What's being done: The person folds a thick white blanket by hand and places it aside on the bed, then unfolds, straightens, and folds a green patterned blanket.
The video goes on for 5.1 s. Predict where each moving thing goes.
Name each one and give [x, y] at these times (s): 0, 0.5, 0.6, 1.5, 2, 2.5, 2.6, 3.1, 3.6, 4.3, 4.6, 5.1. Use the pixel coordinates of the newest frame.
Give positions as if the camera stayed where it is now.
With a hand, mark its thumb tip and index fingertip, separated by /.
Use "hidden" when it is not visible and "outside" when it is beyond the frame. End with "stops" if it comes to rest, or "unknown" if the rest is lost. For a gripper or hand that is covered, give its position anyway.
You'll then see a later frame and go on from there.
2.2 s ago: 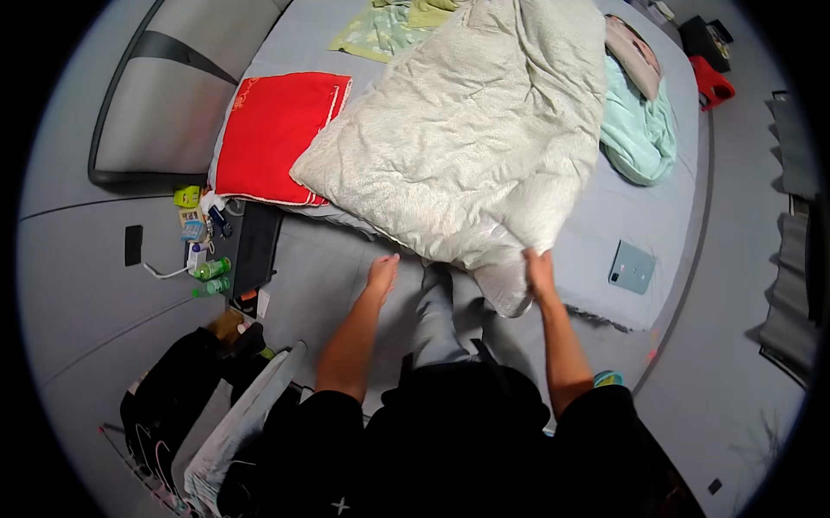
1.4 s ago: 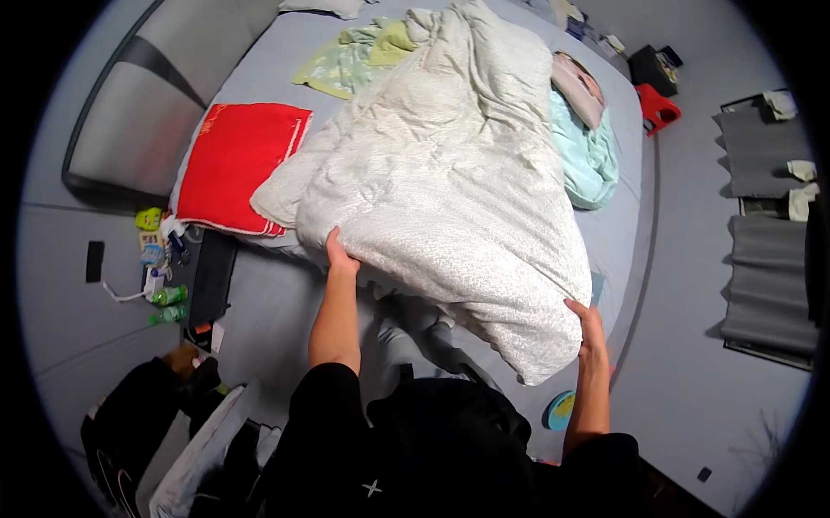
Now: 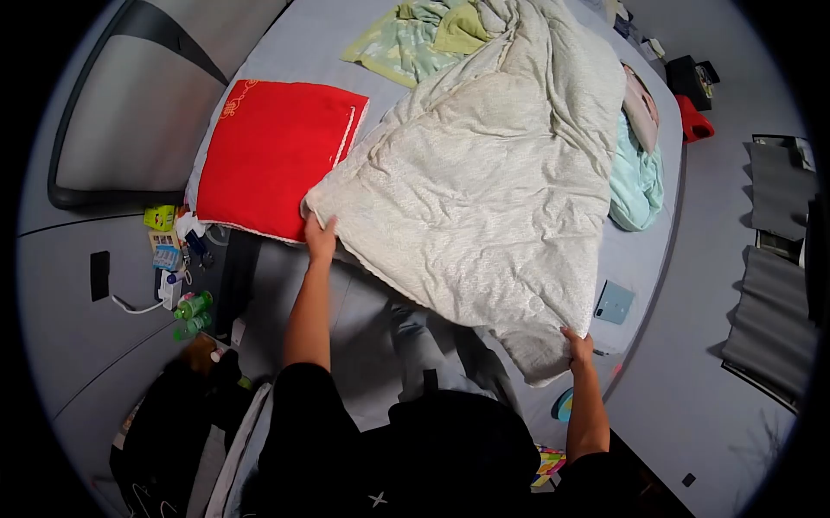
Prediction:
thick white blanket: [486, 181] [499, 188] [504, 186] [598, 270] [657, 323] [651, 321] [648, 318] [627, 300] [609, 261] [573, 166] [558, 152] [583, 175]
left hand: [330, 215]/[320, 208] [329, 202]/[322, 194] [334, 201]/[329, 195] [416, 277]/[406, 262] [574, 386]/[569, 374] [577, 403]/[579, 398] [580, 410]/[581, 404] [566, 346]/[544, 331] [516, 353]/[502, 336] [484, 163]/[456, 147] [485, 164]/[466, 157] [530, 151]/[515, 152]
right hand: [564, 331]/[571, 327] [557, 343]/[562, 335] [559, 349]/[561, 333] [625, 362]/[641, 346] [644, 364]/[659, 356] [581, 378]/[600, 355] [579, 372]/[593, 355] [559, 409]/[566, 391] [539, 390]/[544, 371] [545, 239]/[553, 223] [528, 222]/[550, 211] [522, 246]/[514, 237]

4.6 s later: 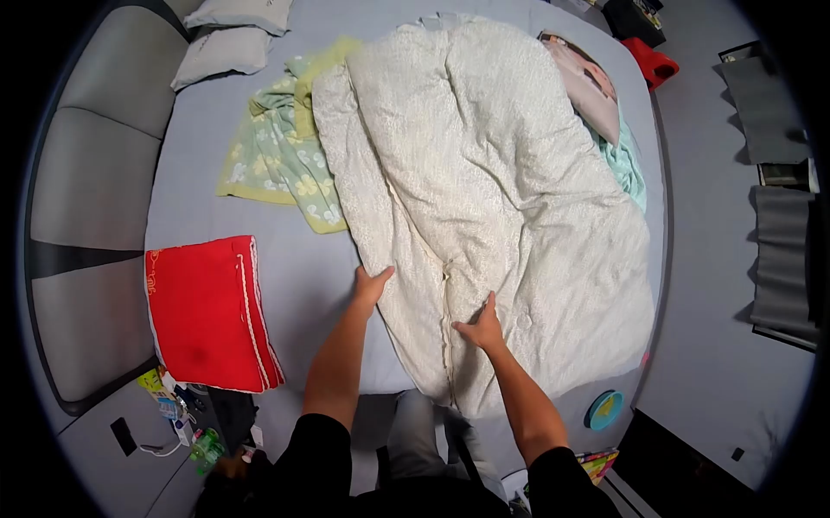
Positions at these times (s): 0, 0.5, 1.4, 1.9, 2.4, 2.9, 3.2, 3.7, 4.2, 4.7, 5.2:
thick white blanket: [482, 214] [511, 259] [458, 344] [436, 348] [403, 288] [417, 304] [438, 351] [462, 397] [269, 488] [328, 335] [312, 365]
left hand: [391, 271]/[373, 262] [419, 267]/[412, 259] [423, 431]/[404, 422] [323, 401]/[308, 384] [273, 262]/[243, 241] [332, 341]/[335, 326] [338, 411]/[343, 380] [329, 436]/[334, 422] [169, 446]/[154, 428] [206, 384]/[196, 370] [181, 375]/[189, 371]
right hand: [462, 322]/[490, 294] [444, 379]/[432, 372] [483, 435]/[489, 426] [447, 413]/[452, 402] [368, 382]/[375, 373] [334, 331]/[343, 327] [381, 360]/[366, 351] [424, 428]/[411, 407] [181, 383]/[181, 369] [300, 421]/[313, 410] [336, 441]/[338, 439]

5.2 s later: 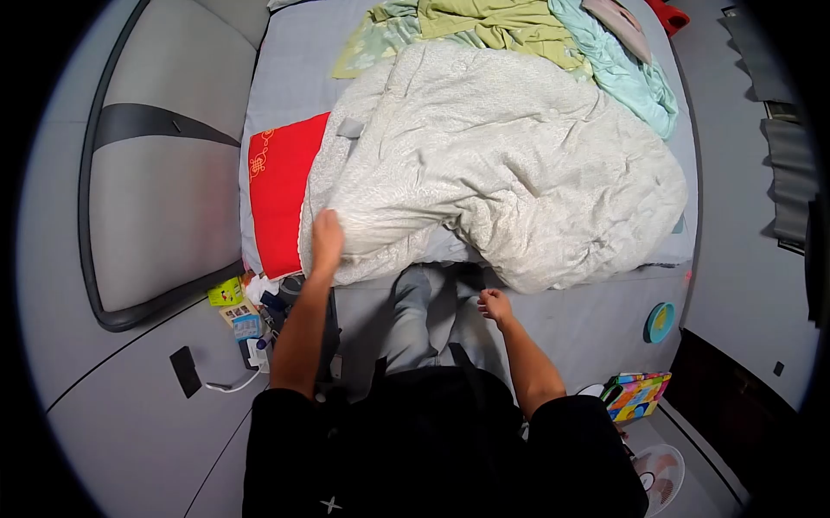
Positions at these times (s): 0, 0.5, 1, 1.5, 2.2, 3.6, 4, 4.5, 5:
thick white blanket: [499, 166] [473, 172] [481, 162] [534, 174] [541, 134] [430, 144] [442, 146] [423, 140] [438, 144]
left hand: [328, 212]/[333, 214] [332, 240]/[319, 240] [351, 195]/[342, 194] [445, 309]/[438, 310] [367, 238]/[360, 233] [245, 215]/[239, 215] [288, 206]/[287, 203] [235, 178]/[234, 168] [266, 208]/[247, 210]
right hand: [481, 293]/[480, 294] [484, 269]/[482, 271] [483, 264]/[481, 266] [445, 178]/[484, 129] [594, 131]/[609, 112] [453, 262]/[453, 261] [432, 269]/[429, 280] [464, 225]/[462, 235] [446, 253]/[443, 254]

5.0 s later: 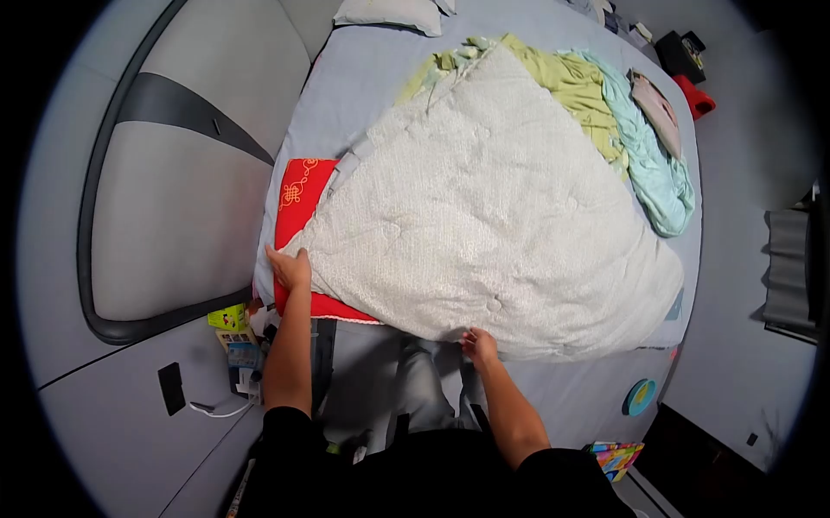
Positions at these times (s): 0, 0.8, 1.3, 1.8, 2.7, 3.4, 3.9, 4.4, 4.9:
thick white blanket: [486, 220] [488, 191] [499, 188] [517, 213] [627, 292] [623, 282] [631, 280] [705, 254] [631, 249]
left hand: [297, 246]/[274, 243] [401, 121]/[393, 113] [370, 115]/[362, 116] [445, 229]/[445, 208] [620, 340]/[621, 321] [660, 327]/[649, 306] [661, 334]/[663, 321] [747, 280]/[746, 260] [625, 335]/[614, 325]
right hand: [474, 329]/[470, 330] [484, 289]/[480, 288] [490, 291]/[487, 292] [503, 324]/[500, 324] [623, 364]/[624, 366] [645, 340]/[644, 331] [677, 321]/[674, 315] [773, 257]/[775, 255] [652, 325]/[648, 323]

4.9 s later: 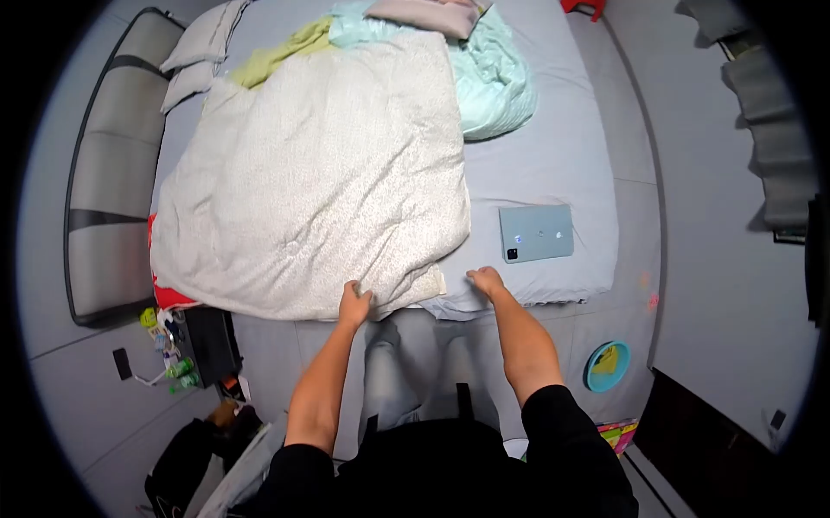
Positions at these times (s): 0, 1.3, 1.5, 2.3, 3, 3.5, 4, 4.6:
thick white blanket: [331, 181] [297, 187] [313, 196] [360, 212] [320, 251] [277, 293] [282, 325] [292, 296]
left hand: [370, 291]/[355, 280] [260, 257]/[264, 242] [264, 249]/[273, 237] [447, 362]/[456, 329] [427, 382]/[430, 356] [378, 409]/[371, 390] [330, 511]/[323, 488] [352, 428]/[352, 408]
right hand: [468, 271]/[478, 268] [406, 243]/[413, 232] [484, 284]/[488, 279] [472, 317]/[465, 314] [443, 321]/[432, 318] [390, 402]/[388, 383] [437, 236]/[412, 233] [404, 363]/[405, 349]

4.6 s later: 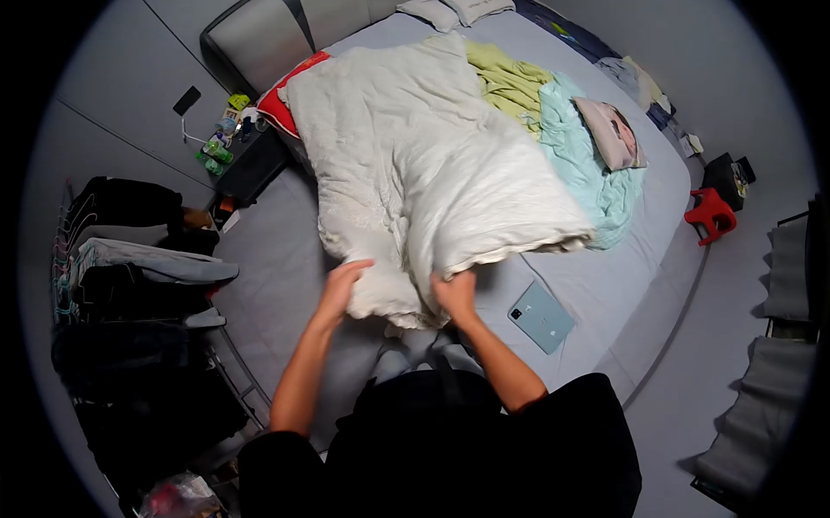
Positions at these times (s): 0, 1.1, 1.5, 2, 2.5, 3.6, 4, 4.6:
thick white blanket: [421, 175] [409, 177] [412, 186] [410, 180] [414, 186] [409, 193] [386, 188] [384, 193]
left hand: [361, 273]/[373, 265] [367, 249]/[374, 247] [347, 272]/[346, 256] [225, 302]/[225, 291] [249, 299]/[248, 284] [316, 281]/[319, 262] [392, 278]/[387, 257] [377, 263]/[364, 245]
right hand: [436, 271]/[441, 267] [492, 274]/[512, 264] [548, 250]/[549, 240] [607, 264]/[609, 257] [569, 257]/[574, 250] [541, 228]/[527, 221] [426, 267]/[425, 251] [440, 255]/[436, 240]

